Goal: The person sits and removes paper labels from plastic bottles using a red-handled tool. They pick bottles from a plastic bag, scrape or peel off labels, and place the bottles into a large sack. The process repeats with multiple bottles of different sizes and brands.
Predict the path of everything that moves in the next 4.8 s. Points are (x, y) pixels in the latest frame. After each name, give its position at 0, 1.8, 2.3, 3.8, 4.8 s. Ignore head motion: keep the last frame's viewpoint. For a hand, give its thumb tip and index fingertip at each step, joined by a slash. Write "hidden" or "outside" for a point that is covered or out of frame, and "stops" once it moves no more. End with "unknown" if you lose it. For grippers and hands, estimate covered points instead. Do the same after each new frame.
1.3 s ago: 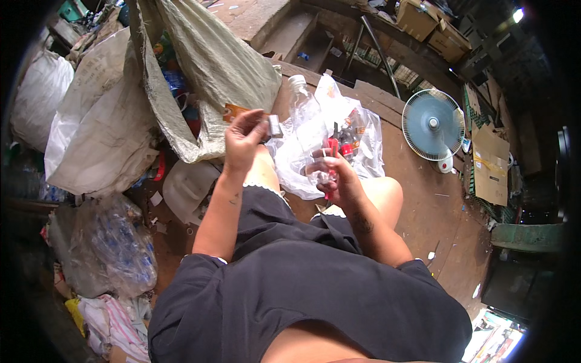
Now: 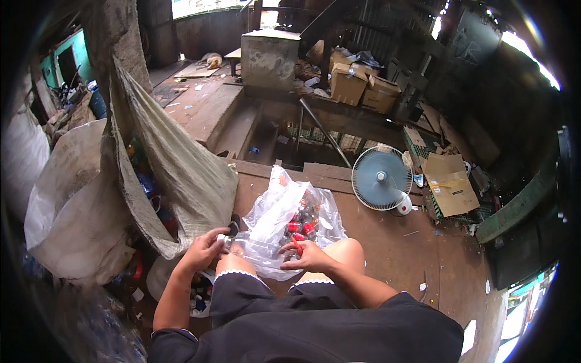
red-handled knife: (297, 246) (275, 240) (321, 231) hidden (266, 240)
clear plastic bottle: (257, 249) (142, 219) hidden hidden hidden
clear A&W bottle: hidden hidden hidden (305, 244) (248, 232)
orange A&W label: hidden hidden hidden (305, 244) (249, 234)
white bottle cap: hidden hidden hidden (294, 247) (231, 198)
left hand: (223, 241)/(229, 238) (135, 226)/(141, 222) (154, 245)/(163, 198) (240, 257)/(233, 237) (235, 235)/(241, 217)
right hand: (282, 268)/(282, 255) (262, 258)/(257, 249) (315, 236)/(312, 231) (313, 248)/(313, 243) (276, 243)/(265, 255)

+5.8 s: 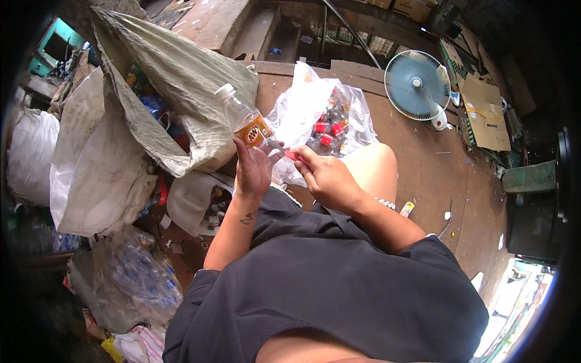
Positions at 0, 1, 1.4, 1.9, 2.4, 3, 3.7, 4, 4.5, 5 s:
red-handled knife: (290, 154) (296, 140) (308, 150) (314, 147) (334, 136) (304, 154) (282, 170) (295, 159) (310, 141) (347, 97)
clear A&W bottle: (251, 130) (258, 146) (262, 126) (266, 127) (283, 128) (248, 169) (245, 186) (251, 182) (60, 131) hidden
orange A&W label: (253, 132) (255, 142) (227, 135) (238, 128) (177, 136) hidden hidden hidden hidden hidden
white bottle cap: (224, 93) (234, 97) (230, 92) (235, 100) (248, 111) (195, 166) hidden hidden hidden hidden
left hand: (230, 141)/(259, 123) (220, 155)/(275, 147) (247, 133)/(246, 118) (253, 142)/(253, 132) (185, 149)/(184, 137) (193, 150)/(197, 157) (195, 190)/(201, 189) (204, 190)/(203, 178) (68, 153)/(76, 150) (246, 111)/(236, 100)
right hand: (298, 162)/(297, 152) (294, 145)/(286, 128) (282, 167)/(293, 145) (292, 166)/(305, 143) (314, 149)/(320, 136) (287, 174)/(281, 158) (273, 189)/(267, 164) (280, 185)/(276, 160) (297, 158)/(296, 144) (345, 104)/(346, 103)

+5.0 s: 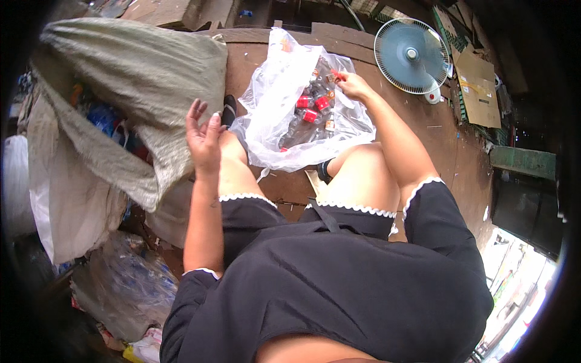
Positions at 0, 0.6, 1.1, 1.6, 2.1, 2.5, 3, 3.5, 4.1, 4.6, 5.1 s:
red-handled knife: (338, 75) (322, 98) (310, 116) (277, 134) (287, 184) (288, 165) (303, 139) (318, 168) (313, 167) (315, 168) (316, 171)
small Coca-Cola bottle: (310, 116) (309, 123) (298, 108) (239, 117) (222, 136) (245, 149) (257, 156) (264, 141) (273, 153) (276, 150) (286, 140)
red Coca-Cola label: (310, 116) (311, 122) (297, 104) (242, 122) (224, 143) (248, 162) (258, 154) (261, 142) (270, 152) (267, 149) (260, 176)
black bottle cap: hidden hidden hidden (218, 86) (182, 113) (214, 117) (228, 122) (227, 114) (234, 129) (237, 123) (257, 109)
left hand: (215, 117)/(199, 102) (257, 122)/(243, 114) (260, 115)/(258, 116) (233, 123)/(237, 105) (201, 162)/(223, 130) (214, 171)/(249, 134) (263, 203)/(276, 159) (278, 173)/(252, 134) (253, 173)/(245, 139) (249, 163)/(244, 142) (251, 168)/(255, 163)
right hand: (336, 84)/(336, 82) (312, 127)/(316, 116) (308, 107)/(299, 114) (287, 129)/(280, 153) (293, 189)/(295, 199) (297, 182)/(287, 155) (304, 151)/(295, 132) (282, 196)/(294, 153) (285, 203)/(299, 159) (285, 199)/(292, 156) (317, 159)/(286, 152)

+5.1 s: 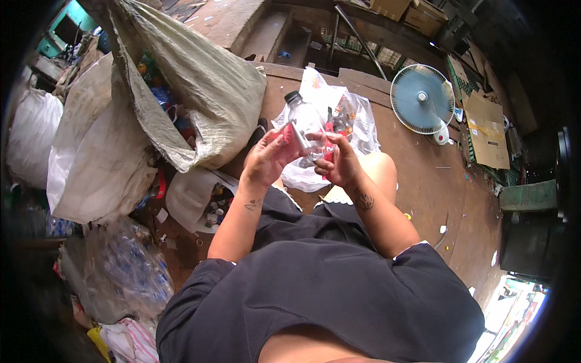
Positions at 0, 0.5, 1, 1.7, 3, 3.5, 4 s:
red-handled knife: (328, 150) (355, 142) (301, 165) (276, 173) (345, 111) (356, 123) hidden
small Coca-Cola bottle: (309, 127) (347, 117) (288, 172) (258, 178) hidden hidden hidden
red Coca-Cola label: (286, 143) (179, 115) (186, 145) (186, 145) (186, 145) hidden hidden
black bottle cap: (292, 97) (334, 85) (247, 154) (223, 176) hidden hidden hidden
left hand: (281, 136)/(285, 132) (185, 123)/(173, 112) (258, 156)/(249, 141) (226, 175)/(229, 171) (135, 118)/(125, 105) (273, 101)/(265, 95) (282, 117)/(277, 115)
right hand: (329, 137)/(307, 135) (353, 129)/(338, 129) (315, 164)/(283, 183) (273, 197)/(268, 164) (340, 122)/(336, 121) (353, 131)/(356, 128) (337, 151)/(347, 147)

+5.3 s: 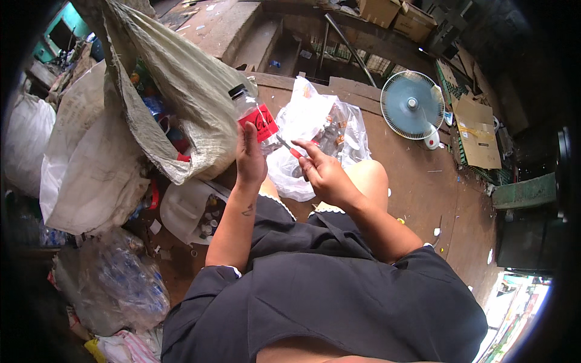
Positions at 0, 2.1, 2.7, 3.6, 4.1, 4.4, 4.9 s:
red-handled knife: (293, 152) (326, 158) (325, 149) (324, 148) (324, 147) (325, 146) (343, 162)
small Coca-Cola bottle: (257, 121) (297, 151) (302, 137) (301, 140) (299, 140) (300, 140) (335, 134)
red Coca-Cola label: (259, 123) (274, 137) (266, 130) (279, 144) (284, 143) (293, 142) (204, 122)
black bottle cap: (237, 92) (273, 123) (291, 103) (285, 108) (283, 109) (285, 108) (324, 101)
left hand: (244, 125)/(257, 115) (285, 166)/(286, 156) (290, 151)/(286, 135) (285, 152)/(283, 149) (289, 157)/(286, 150) (289, 156)/(287, 153) (202, 128)/(206, 124)
right hand: (302, 158)/(297, 145) (297, 182)/(308, 144) (293, 168)/(311, 141) (299, 166)/(310, 139) (297, 170)/(315, 137) (300, 167)/(316, 134) (356, 147)/(328, 136)

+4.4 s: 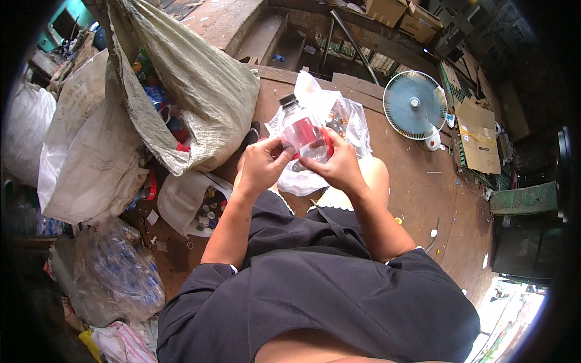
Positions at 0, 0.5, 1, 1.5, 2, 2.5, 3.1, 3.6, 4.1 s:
red-handled knife: (327, 141) (345, 158) (338, 164) (300, 165) (293, 183) (294, 174) (282, 177) (356, 116) (372, 116)
small Coca-Cola bottle: (302, 133) (338, 129) (316, 148) (274, 187) (261, 187) (260, 179) (230, 186) hidden hidden
red Coca-Cola label: (295, 136) (205, 113) (179, 137) hidden hidden hidden hidden hidden hidden
black bottle cap: (288, 101) (328, 96) (294, 122) (235, 178) (224, 181) (199, 194) hidden hidden hidden
left hand: (290, 150)/(288, 147) (203, 119)/(206, 115) (172, 125)/(163, 128) (247, 178)/(227, 164) (224, 180)/(230, 172) (205, 193)/(203, 188) (203, 198)/(201, 182) (146, 88)/(137, 73) (313, 130)/(300, 109)
right hand: (301, 161)/(319, 129) (358, 143)/(331, 131) (333, 152)/(314, 147) (302, 174)/(269, 184) (277, 205)/(268, 168) (274, 198)/(271, 166) (268, 201)/(264, 178) (348, 120)/(343, 114) (362, 119)/(363, 117)

